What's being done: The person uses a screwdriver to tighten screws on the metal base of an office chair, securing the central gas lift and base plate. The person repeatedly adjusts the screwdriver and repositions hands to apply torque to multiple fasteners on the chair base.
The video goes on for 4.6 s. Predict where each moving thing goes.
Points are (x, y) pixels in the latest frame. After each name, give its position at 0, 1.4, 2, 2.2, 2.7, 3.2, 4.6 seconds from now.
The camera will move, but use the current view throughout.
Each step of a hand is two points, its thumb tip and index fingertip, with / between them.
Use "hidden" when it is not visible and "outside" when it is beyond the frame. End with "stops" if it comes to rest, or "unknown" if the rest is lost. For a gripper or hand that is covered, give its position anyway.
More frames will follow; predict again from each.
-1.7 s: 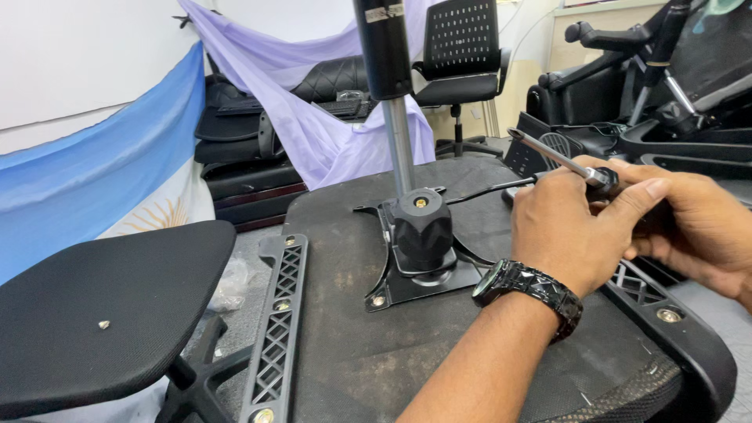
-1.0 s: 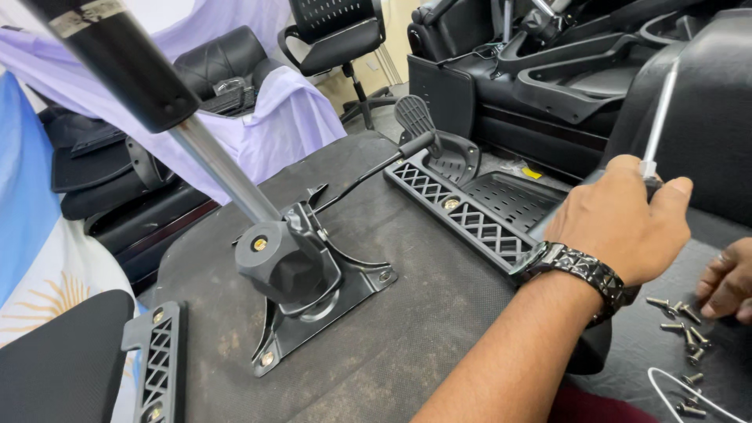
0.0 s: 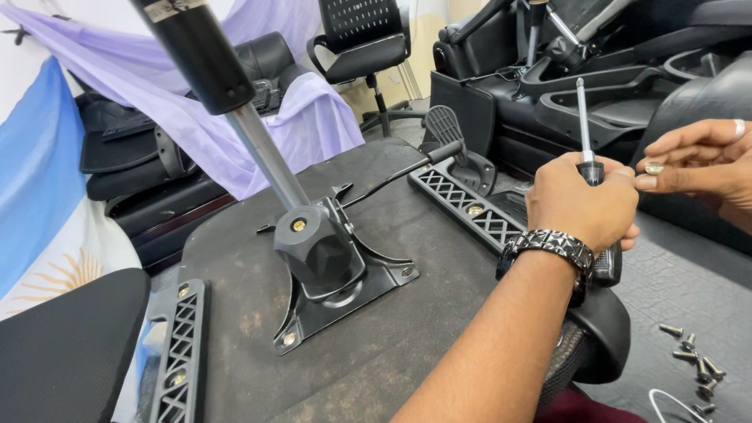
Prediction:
black-handled screwdriver: (591, 174) (215, 230) (158, 281) (181, 276) (234, 282) (249, 243) (277, 252)
small metal screw: (653, 168) (246, 190) (185, 247) (235, 203) (404, 241) hidden (278, 219)
left hand: (629, 171)/(625, 178) (230, 183)/(261, 211) (185, 252)/(209, 245) (204, 247)/(226, 242) (258, 271)/(269, 271) (258, 246)/(268, 246) (282, 233)/(288, 234)
right hand: (661, 180)/(662, 157) (267, 195)/(267, 173) (209, 243)/(220, 218) (255, 203)/(266, 180) (412, 239)/(418, 230) (361, 157)/(368, 161) (291, 216)/(292, 208)

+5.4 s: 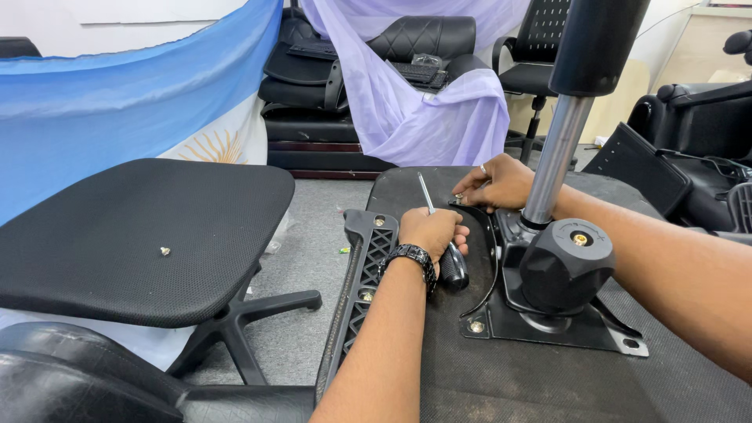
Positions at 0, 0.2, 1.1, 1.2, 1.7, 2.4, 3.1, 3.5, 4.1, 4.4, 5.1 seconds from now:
black-handled screwdriver: (441, 231) (439, 232) (469, 130) (480, 118) (487, 122) (478, 124) (473, 126) (465, 125) stops
left hand: (456, 216)/(460, 220) (455, 217)/(457, 222) (437, 102)/(458, 132) (432, 124)/(434, 148) (453, 199)/(450, 194) (452, 200)/(450, 195) (453, 201)/(449, 194) (455, 200)/(449, 194) (454, 200)/(448, 199) (456, 201)/(449, 199) (460, 195)/(450, 193)
right hand: (467, 200)/(460, 194) (469, 195)/(455, 186) (474, 156)/(475, 152) (477, 145)/(477, 144) (474, 143)/(473, 149) (468, 148)/(468, 149) (466, 154)/(464, 151) (461, 161)/(456, 156) (455, 164)/(454, 159) (457, 166)/(456, 165) (452, 169)/(453, 165)

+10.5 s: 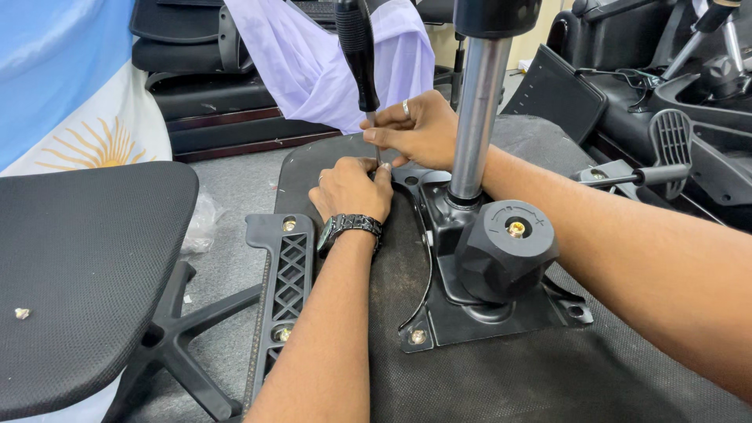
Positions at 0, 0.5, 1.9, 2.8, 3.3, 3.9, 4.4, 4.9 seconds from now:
right hand: (366, 133)/(371, 123) (368, 132)/(373, 121) (370, 137)/(367, 132) (369, 139)/(377, 132) (367, 142)/(378, 138) (368, 138)/(377, 133) (369, 136)/(375, 127) (369, 138)/(380, 136)

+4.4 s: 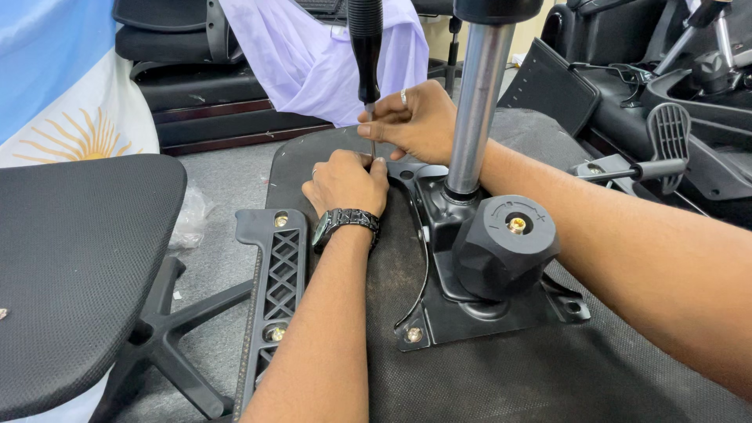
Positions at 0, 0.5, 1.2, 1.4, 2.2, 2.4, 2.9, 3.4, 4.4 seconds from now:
left hand: (380, 163)/(372, 166) (382, 163)/(370, 164) (379, 159)/(372, 150) (380, 158)/(374, 148) (382, 159)/(374, 151) (380, 158)/(374, 147) (379, 161)/(372, 152) stops
right hand: (363, 128)/(370, 119) (364, 131)/(374, 129) (366, 132)/(380, 127) (365, 133)/(373, 126) (367, 130)/(369, 122) (370, 127)/(371, 122) (366, 131)/(376, 130) (358, 88)/(359, 63) (360, 27)/outside

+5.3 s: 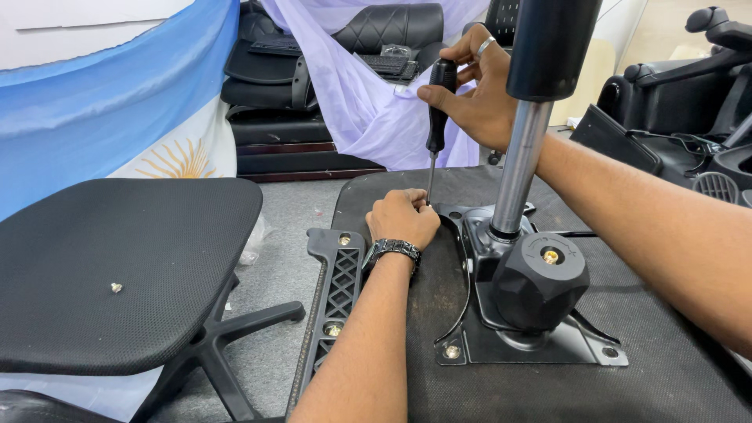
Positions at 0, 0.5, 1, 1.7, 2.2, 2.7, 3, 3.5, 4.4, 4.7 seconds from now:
right hand: (424, 92)/(451, 57) (425, 96)/(447, 59) (432, 90)/(448, 61) (428, 97)/(453, 58) (427, 98)/(449, 61) (424, 97)/(445, 56) (428, 101)/(450, 62) (431, 92)/(446, 60) (436, 90)/(450, 56) (439, 89)/(451, 58)

